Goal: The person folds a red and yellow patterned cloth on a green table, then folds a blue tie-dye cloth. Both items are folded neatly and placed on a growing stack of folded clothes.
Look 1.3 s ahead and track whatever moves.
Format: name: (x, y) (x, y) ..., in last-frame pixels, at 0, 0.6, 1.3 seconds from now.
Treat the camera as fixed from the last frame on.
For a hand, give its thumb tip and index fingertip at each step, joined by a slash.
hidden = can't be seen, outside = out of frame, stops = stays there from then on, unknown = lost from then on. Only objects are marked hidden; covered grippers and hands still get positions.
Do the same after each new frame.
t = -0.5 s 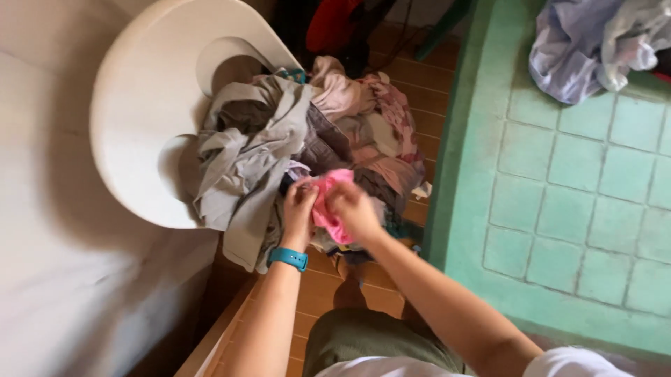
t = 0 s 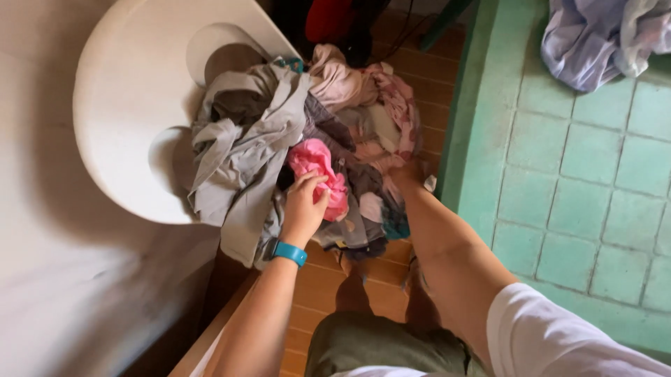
bright pink cloth: (318, 173) (282, 157) (282, 157)
pale pink garment with red pattern: (396, 124) (363, 172) (321, 184)
left hand: (328, 191)/(325, 178) (318, 194)/(317, 184) (308, 279)/(314, 274)
right hand: (364, 153)/(361, 150) (313, 192)/(313, 175) (349, 247)/(344, 245)

